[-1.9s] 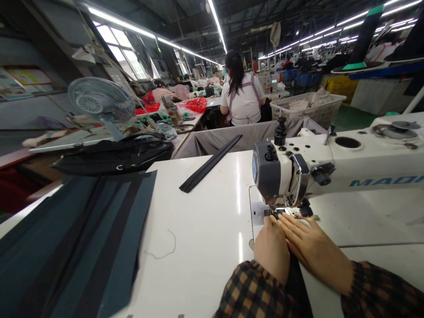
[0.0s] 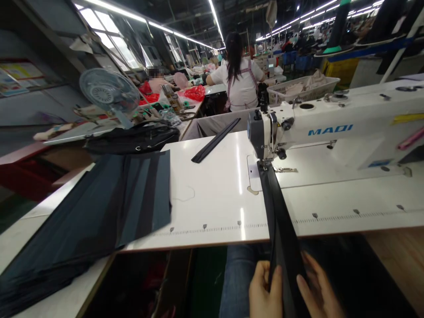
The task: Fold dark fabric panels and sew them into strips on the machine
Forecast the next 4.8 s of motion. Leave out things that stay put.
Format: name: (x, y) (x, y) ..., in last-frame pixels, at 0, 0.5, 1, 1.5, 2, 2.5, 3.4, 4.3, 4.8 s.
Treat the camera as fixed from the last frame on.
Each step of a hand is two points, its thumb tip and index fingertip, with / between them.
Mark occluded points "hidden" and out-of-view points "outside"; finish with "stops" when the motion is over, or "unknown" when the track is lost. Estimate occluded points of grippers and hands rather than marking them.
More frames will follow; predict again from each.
dark fabric panel: (282, 237) (285, 244) (283, 223) (280, 215) (277, 214) (272, 211) (273, 211) (269, 210) (267, 200)
left hand: (279, 267)/(277, 276) (287, 298)/(292, 280) (270, 201)/(267, 191) (265, 206)/(265, 189) (269, 197)/(270, 189) (265, 194)/(270, 188) (265, 191)/(268, 180) (262, 187)/(265, 181) (261, 189)/(267, 180)
right hand: (304, 286)/(309, 258) (302, 298)/(296, 267) (307, 246)/(299, 247) (279, 202)/(269, 188) (278, 203)/(268, 189) (278, 204)/(268, 191) (273, 196)/(266, 181) (271, 198)/(266, 185) (271, 196)/(267, 182)

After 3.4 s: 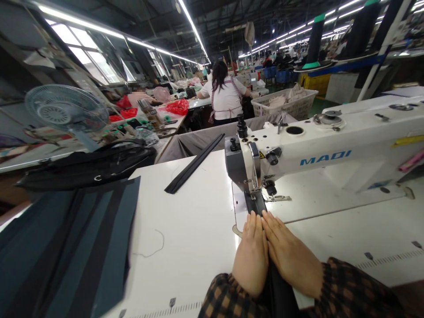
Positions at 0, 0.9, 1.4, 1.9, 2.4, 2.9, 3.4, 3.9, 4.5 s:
dark fabric panel: (273, 269) (269, 269) (264, 253) (261, 244) (260, 234) (257, 208) (256, 205) (260, 216) (259, 212)
left hand: (260, 238)/(262, 218) (256, 234)/(259, 222) (255, 237)/(262, 220) (259, 233)/(261, 215) (259, 230)/(261, 213) (259, 229)/(260, 212) (257, 230)/(260, 212) (255, 253)/(260, 227) (257, 257)/(263, 254)
right hand: (271, 243)/(261, 221) (269, 248)/(260, 227) (268, 245)/(262, 223) (264, 241)/(258, 218) (265, 240)/(258, 219) (267, 236)/(257, 216) (267, 234)/(257, 215) (277, 250)/(267, 242) (276, 249)/(266, 246)

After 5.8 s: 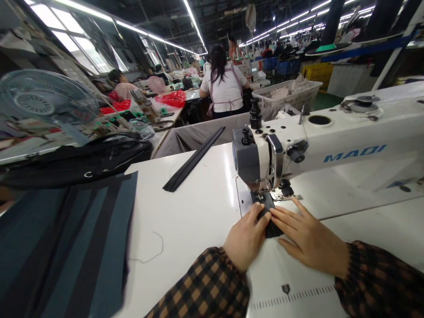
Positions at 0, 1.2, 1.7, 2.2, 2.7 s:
left hand: (265, 228)/(272, 216) (268, 240)/(273, 233) (261, 232)/(267, 225) (256, 219)/(263, 213) (254, 219)/(261, 207)
right hand: (280, 237)/(268, 220) (281, 236)/(274, 236) (275, 223)/(271, 225) (273, 213)/(268, 213) (278, 212)/(263, 206)

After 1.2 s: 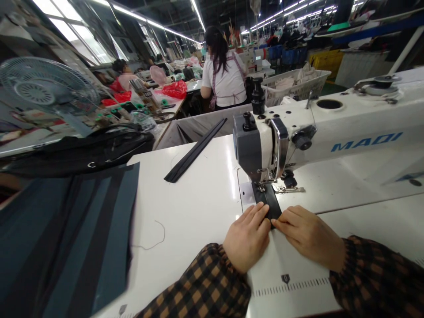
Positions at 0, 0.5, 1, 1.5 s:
dark fabric panel: (268, 199) (265, 196) (264, 194) (262, 191)
left hand: (268, 232)/(273, 224) (261, 223)/(267, 217) (256, 211)/(263, 205) (253, 210)/(261, 199)
right hand: (281, 228)/(274, 228) (275, 215)/(272, 217) (273, 205)/(268, 205) (278, 204)/(264, 198)

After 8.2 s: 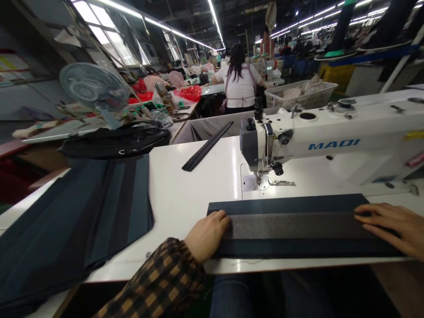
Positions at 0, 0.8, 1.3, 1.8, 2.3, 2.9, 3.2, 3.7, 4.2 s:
dark fabric panel: (295, 226) (298, 233) (290, 236) (270, 256) (280, 246) (280, 239) (280, 241) (267, 246) (272, 248)
left hand: (227, 225)/(230, 228) (227, 218)/(238, 222) (220, 220)/(234, 211) (266, 233)/(277, 224) (277, 235)/(283, 225) (277, 228)/(281, 220) (277, 229)/(281, 216) (251, 222)/(251, 212) (258, 222)/(257, 217)
right hand: (370, 234)/(357, 223) (366, 220)/(349, 217) unknown

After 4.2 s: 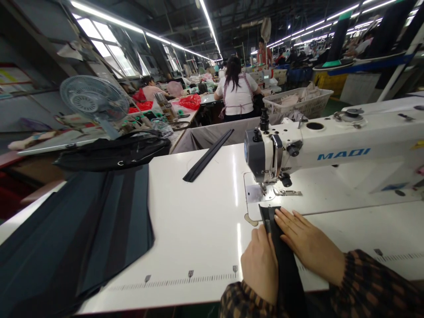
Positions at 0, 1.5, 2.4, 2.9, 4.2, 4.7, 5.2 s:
dark fabric panel: (286, 267) (285, 251) (281, 240) (282, 243) (290, 281) (292, 287) (292, 263)
left hand: (268, 237)/(266, 231) (271, 227)/(268, 205) (268, 211)/(267, 197) (267, 213)/(269, 207) outside outside (274, 237)/(270, 221)
right hand: (283, 237)/(274, 219) (279, 226)/(270, 209) (274, 211)/(264, 198) (277, 217)/(268, 204) outside/(318, 306) outside (323, 287)/(312, 280)

